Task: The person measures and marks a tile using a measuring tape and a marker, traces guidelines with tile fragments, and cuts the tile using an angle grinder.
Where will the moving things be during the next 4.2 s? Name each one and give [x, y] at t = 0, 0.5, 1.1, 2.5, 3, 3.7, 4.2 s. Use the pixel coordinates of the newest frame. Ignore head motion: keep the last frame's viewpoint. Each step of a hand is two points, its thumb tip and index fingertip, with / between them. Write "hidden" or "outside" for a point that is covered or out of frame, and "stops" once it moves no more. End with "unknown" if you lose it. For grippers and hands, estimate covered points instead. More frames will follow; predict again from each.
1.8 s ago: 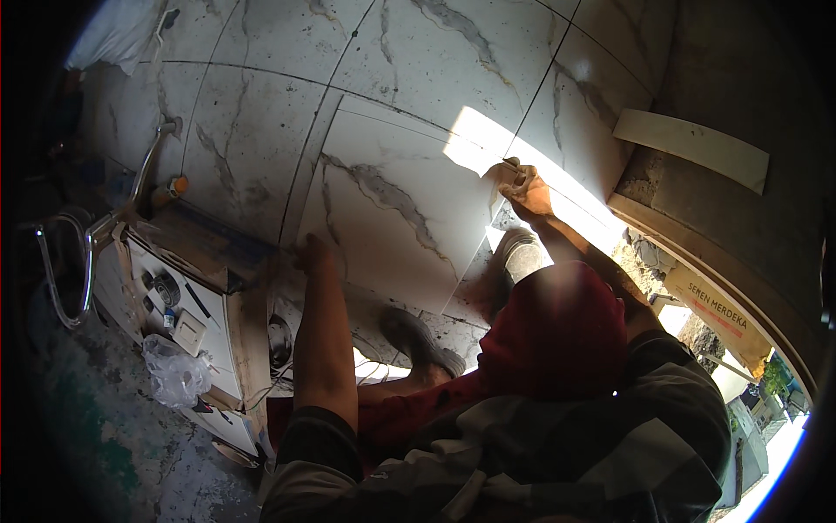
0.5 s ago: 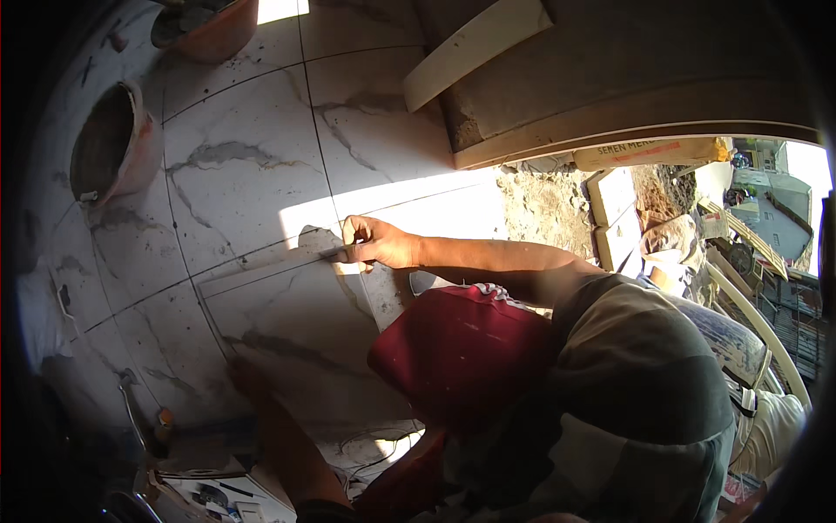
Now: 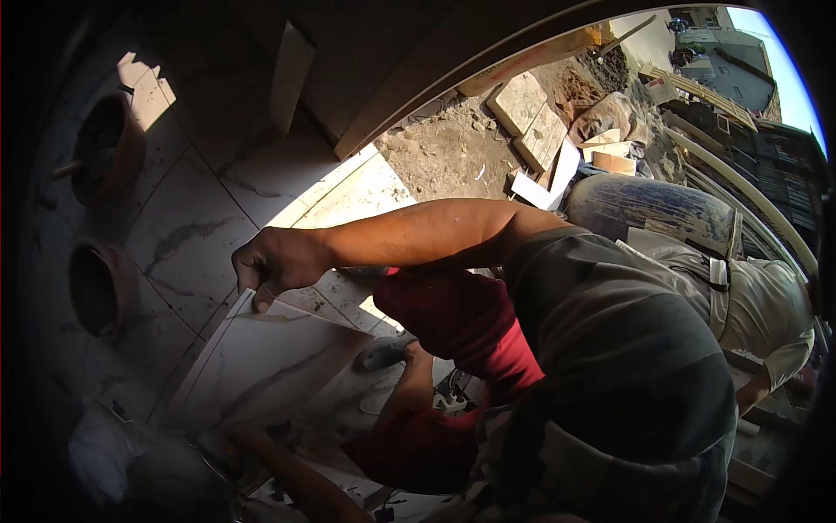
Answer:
white marble-patterned square tile: [261, 366] outside hidden [732, 458] outside outside outside

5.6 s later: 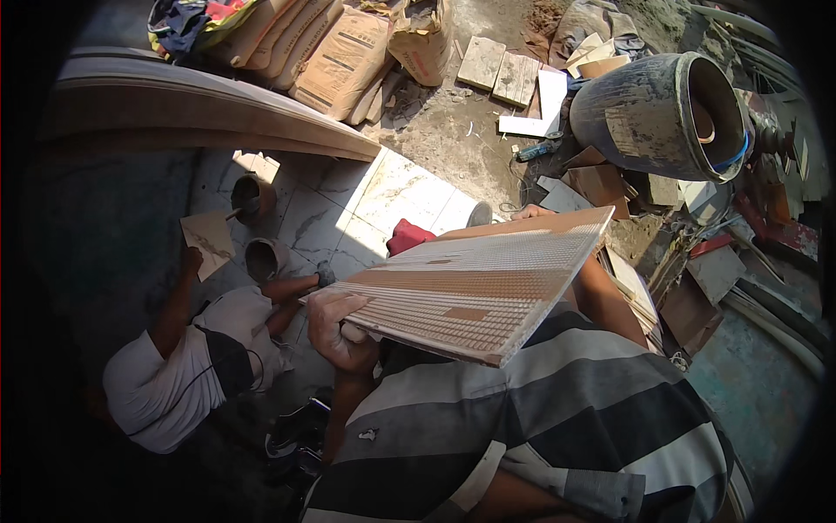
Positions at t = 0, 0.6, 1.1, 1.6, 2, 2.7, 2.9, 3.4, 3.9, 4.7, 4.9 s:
white marble-patterned square tile: [470, 285] [501, 111] [536, 62] [497, 95] [496, 83] [497, 85] [506, 81] stops
L-shaped white tile offcut: [549, 111] [549, 111] [549, 111] [549, 111] [549, 111] [549, 111] [549, 111] [544, 120] [557, 116] [533, 121] [543, 145]
left hand: [361, 331]/[360, 299] [476, 18]/[465, 33] outside/[508, 6] [504, 60]/[496, 59] [503, 49]/[497, 46] [520, 52]/[520, 47] [521, 95]/[518, 92] [493, 128]/[488, 119] [506, 121]/[505, 123] [478, 119]/[478, 114] [497, 122]/[500, 118]
right hand: [524, 233]/[518, 234] [532, 184]/[530, 177] [518, 120]/[510, 129] [489, 132]/[482, 138] [486, 110]/[477, 117] [535, 143]/[539, 155] [537, 158]/[543, 169] [538, 152]/[548, 164] [543, 156]/[553, 170] [517, 145]/[515, 146] [504, 180]/[512, 178]

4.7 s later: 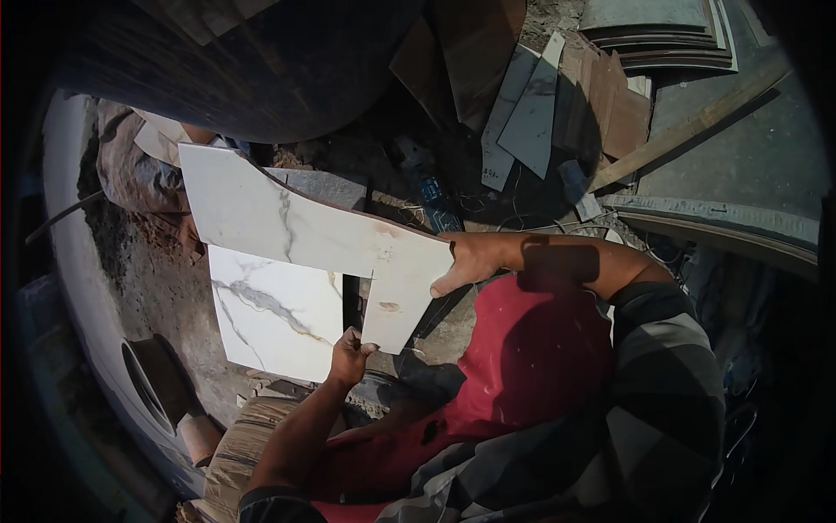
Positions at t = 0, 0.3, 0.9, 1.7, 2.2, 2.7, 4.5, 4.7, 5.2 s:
white marble-patterned square tile: [277, 311] [277, 311] [277, 311] [277, 311] [289, 287] [288, 289] [259, 331] stops
L-shaped white tile offcut: [353, 242] [422, 205] [603, 85] hidden hidden hidden hidden hidden hidden
blue angle grinder: [428, 190] [428, 190] [428, 190] [428, 190] [428, 190] [443, 190] [307, 206] [298, 220] [243, 252]
left hand: [378, 343]/[369, 342] [376, 309]/[365, 306] [468, 205]/[453, 172] [308, 359]/[302, 359] [330, 367]/[351, 376] [338, 362]/[347, 370] [387, 216]/[364, 190] [367, 223]/[351, 198] [291, 248]/[305, 221]
right hand: [437, 292]/[432, 281] [524, 300]/[512, 275] [627, 96]/[617, 92] [457, 23]/[464, 27] [463, 185]/[478, 166] [444, 196]/[460, 194] [298, 156]/[314, 171] [282, 171]/[302, 187] [214, 237]/[253, 203]

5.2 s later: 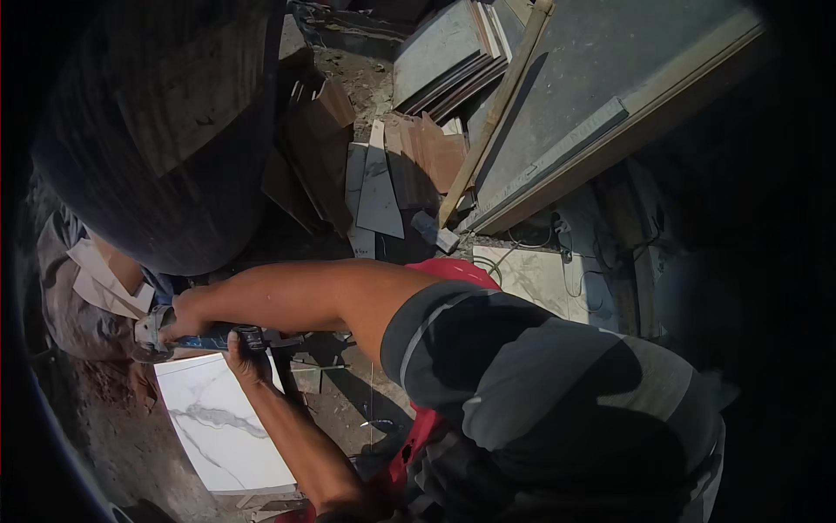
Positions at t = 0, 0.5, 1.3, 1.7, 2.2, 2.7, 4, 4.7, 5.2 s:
white marble-patterned square tile: [225, 421] [225, 421] [225, 421] [244, 396] [237, 399] [227, 395] stops
blue angle grinder: [196, 336] [212, 303] [178, 351] [178, 362] [168, 356] stops
left hand: [235, 329]/[241, 307] [268, 325]/[264, 293] [244, 359]/[235, 354] [302, 460]/[313, 459] [302, 450]/[307, 461] [271, 394]/[228, 398] stops
right hand: [167, 328]/[193, 300] [226, 322]/[224, 286] [211, 352]/[204, 318] [199, 378]/[187, 355] [192, 362]/[184, 344] stops

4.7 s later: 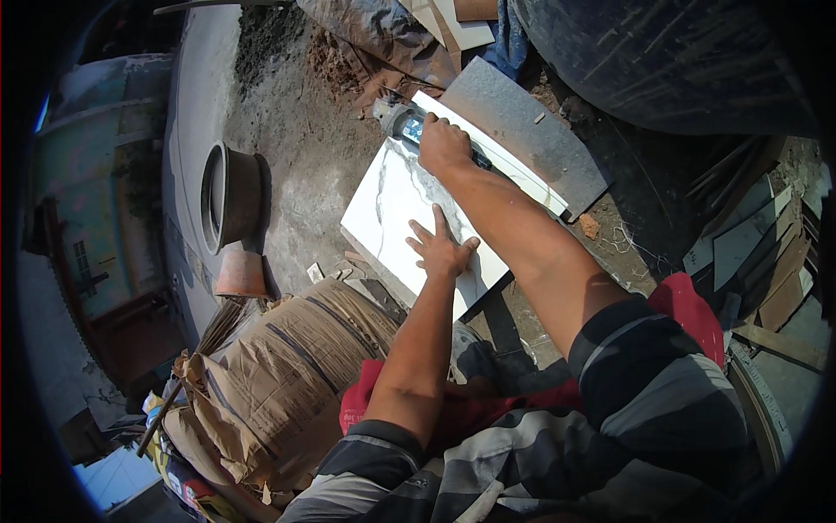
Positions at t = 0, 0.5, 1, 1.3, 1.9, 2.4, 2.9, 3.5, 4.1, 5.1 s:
blue angle grinder: [419, 132] [420, 132] [421, 131] [422, 131] [425, 133] [428, 135] [431, 137] [438, 142] [448, 147] [465, 160]

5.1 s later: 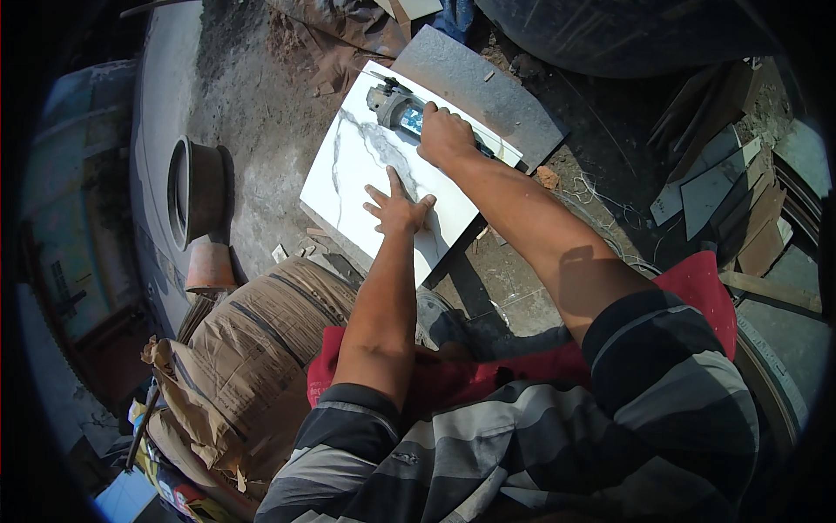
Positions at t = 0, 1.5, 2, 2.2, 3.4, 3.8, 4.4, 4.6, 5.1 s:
blue angle grinder: [417, 122] [450, 138] [460, 145] [465, 147] [490, 166] [500, 172] [511, 181] [515, 183] [529, 193]
right hand: [428, 142]/[438, 112] [465, 159]/[471, 134] [474, 169]/[482, 140] [477, 174]/[487, 144] [507, 189]/[513, 163] [513, 198]/[523, 169] [522, 208]/[534, 175] [527, 211]/[538, 177] [541, 217]/[551, 182]

